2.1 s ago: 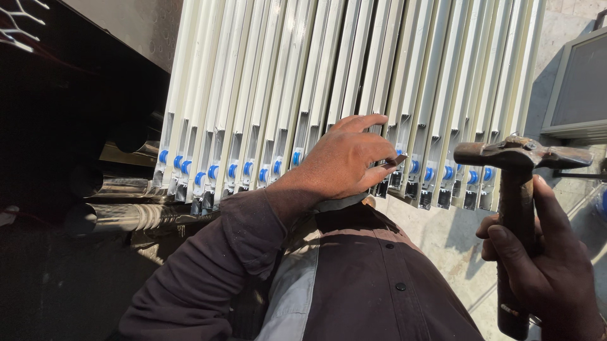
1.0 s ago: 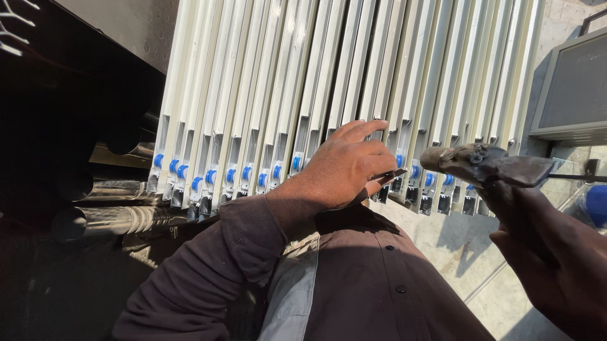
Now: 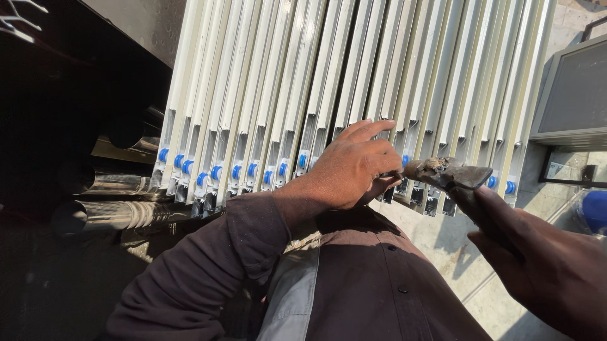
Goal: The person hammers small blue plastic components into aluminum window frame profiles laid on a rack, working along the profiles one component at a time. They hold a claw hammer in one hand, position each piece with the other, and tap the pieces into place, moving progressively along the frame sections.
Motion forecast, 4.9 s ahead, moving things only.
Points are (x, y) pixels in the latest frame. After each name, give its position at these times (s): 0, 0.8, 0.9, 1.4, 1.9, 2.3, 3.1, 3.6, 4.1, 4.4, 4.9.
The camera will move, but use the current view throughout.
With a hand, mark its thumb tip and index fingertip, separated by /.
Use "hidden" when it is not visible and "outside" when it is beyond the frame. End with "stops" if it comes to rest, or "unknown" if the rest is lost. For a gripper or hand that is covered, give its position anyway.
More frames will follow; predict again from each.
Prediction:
wooden-handled metal hammer: (469, 198) (505, 207) (459, 203) (526, 206) (502, 210) (492, 204) (492, 203) (466, 197) (442, 198) (468, 196) (476, 196)
small metal chisel punch: (391, 175) (396, 177) (396, 176) (392, 150) (382, 157) (380, 163) (379, 169) (378, 171) (376, 170) (381, 162) (367, 161)
left hand: (388, 182)/(398, 167) (389, 184)/(393, 172) (389, 184)/(392, 171) (393, 166)/(390, 155) (379, 169)/(380, 152) (379, 172)/(380, 153) (367, 180)/(379, 165) (368, 181)/(379, 163) (364, 179)/(378, 163) (376, 174)/(385, 160) (369, 171)/(371, 158)
right hand: (481, 254)/(485, 193) (485, 242)/(495, 196) (462, 248)/(477, 188) (499, 242)/(525, 191) (481, 249)/(513, 199) (475, 244)/(502, 192) (468, 236)/(477, 182) (466, 244)/(487, 184) (446, 249)/(456, 187) (468, 246)/(487, 186) (464, 237)/(491, 186)

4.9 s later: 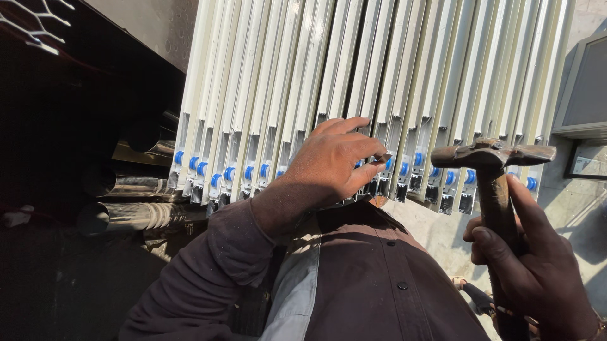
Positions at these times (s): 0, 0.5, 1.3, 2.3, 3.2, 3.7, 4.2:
wooden-handled metal hammer: (494, 193) (488, 190) (448, 187) (447, 204) (430, 198) (527, 190) (509, 194)
small metal chisel punch: (378, 159) (381, 161) (382, 167) (377, 174) (375, 176) (372, 166) (376, 181)
left hand: (382, 169)/(383, 156) (384, 173)/(385, 158) (380, 173)/(384, 160) (371, 178)/(383, 165) (374, 176)/(381, 168) (383, 178)/(386, 160) (375, 183)/(385, 169)
right hand: (482, 236)/(510, 183) (476, 233)/(500, 174) (465, 240)/(461, 177) (470, 257)/(469, 200) (473, 255)/(450, 194) (516, 230)/(528, 179) (501, 244)/(514, 189)

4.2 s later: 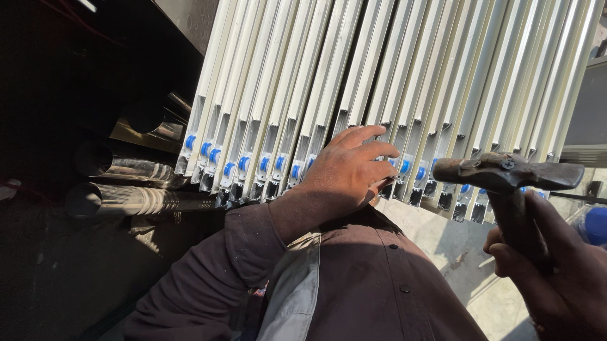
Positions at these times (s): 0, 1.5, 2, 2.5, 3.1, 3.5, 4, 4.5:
wooden-handled metal hammer: (510, 207) (508, 242) (450, 218) (499, 223) (529, 225) (501, 203) (490, 192) (522, 207)
small metal chisel punch: (384, 183) (399, 181) (395, 182) (397, 178) (400, 149) (403, 150) (399, 154) (411, 144)
left hand: (383, 185)/(395, 172) (394, 185)/(397, 175) (391, 181)/(398, 172) (390, 185)/(397, 175) (400, 161)/(402, 143) (397, 160)/(400, 146) (395, 162)/(399, 150) (408, 158)/(409, 142)
right hand: (499, 254)/(516, 202) (481, 258)/(496, 221) (459, 270)/(467, 219) (479, 262)/(512, 215) (494, 251)/(537, 207) (482, 239)/(523, 186) (468, 226)/(492, 168) (499, 240)/(523, 196)

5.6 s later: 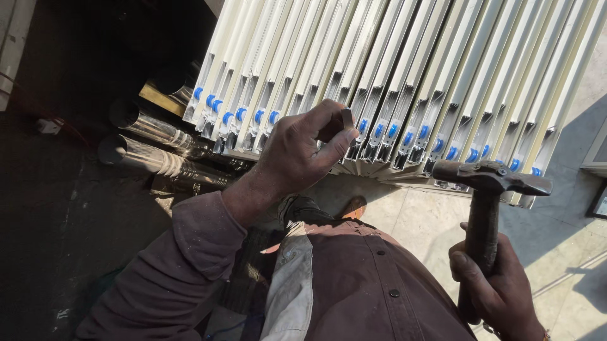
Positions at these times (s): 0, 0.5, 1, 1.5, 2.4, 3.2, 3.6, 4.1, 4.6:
wooden-handled metal hammer: (485, 213) (506, 223) (523, 216) (507, 211) (450, 192) (459, 188) (518, 202) (491, 196) (439, 186)
small metal chisel punch: (346, 119) (370, 133) (378, 137) (382, 142) (384, 148) (383, 138) (384, 118) (367, 144) (365, 145)
left hand: (352, 135)/(347, 122) (369, 144)/(370, 132) (380, 147)/(381, 134) (380, 152)/(384, 137) (379, 153)/(393, 140) (382, 146)/(388, 131) (369, 132)/(381, 118) (361, 150)/(368, 140) (359, 156)/(370, 140)
right hand: (461, 261)/(468, 235) (436, 253)/(456, 243) (454, 247)/(475, 231) (443, 247)/(471, 222) (454, 271)/(480, 216) (447, 257)/(485, 203) (465, 252)/(509, 219) (449, 254)/(503, 213) (433, 258)/(464, 200)

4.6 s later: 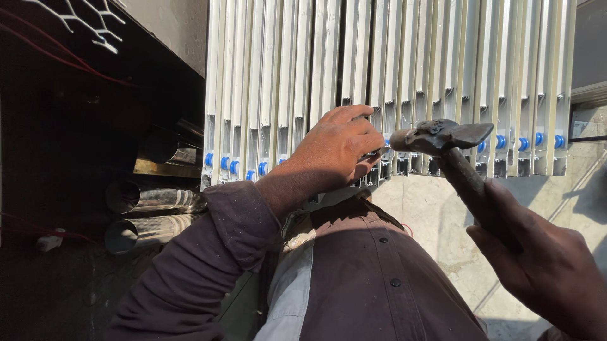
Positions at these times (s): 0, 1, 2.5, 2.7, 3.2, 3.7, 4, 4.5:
wooden-handled metal hammer: (462, 173) (466, 177) (420, 171) (457, 177) (483, 163) (471, 163) (461, 166) (451, 165)
small metal chisel punch: (377, 153) (376, 156) (359, 152) (360, 159) (355, 133) (350, 137) (351, 142) (351, 148)
left hand: (375, 166)/(380, 147) (373, 164)/(378, 149) (356, 164)/(362, 150) (357, 171)/(363, 152) (354, 150)/(352, 140) (350, 153)/(349, 133) (351, 157)/(348, 140) (355, 161)/(351, 144)
right hand: (477, 243)/(494, 182) (479, 246)/(501, 189) (452, 241)/(457, 182) (465, 241)/(483, 181) (480, 237)/(507, 176) (467, 236)/(495, 178) (458, 234)/(485, 175) (461, 235)/(477, 175)

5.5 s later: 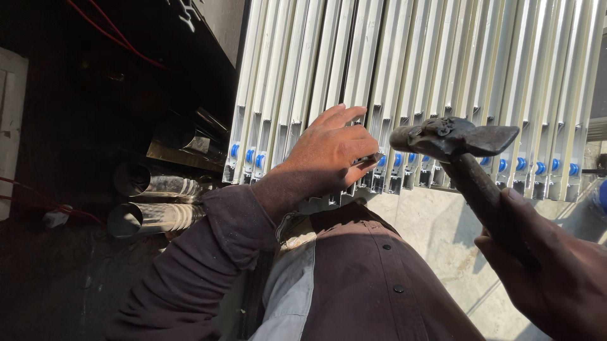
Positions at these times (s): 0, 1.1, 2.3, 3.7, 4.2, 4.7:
wooden-handled metal hammer: (470, 178) (460, 196) (500, 180) (496, 174) (453, 201) (488, 199)
small metal chisel punch: (369, 158) (376, 166) (370, 141) (379, 162) (378, 167) (377, 168)
left hand: (371, 168)/(373, 154) (369, 164)/(378, 157) (374, 151)/(374, 133) (370, 169)/(377, 161) (371, 167)/(377, 163) (375, 172)/(377, 163)
right hand: (482, 253)/(509, 196) (463, 260)/(480, 207) (479, 242)/(514, 192) (479, 241)/(510, 190) (465, 261)/(483, 212) (474, 263)/(511, 206)

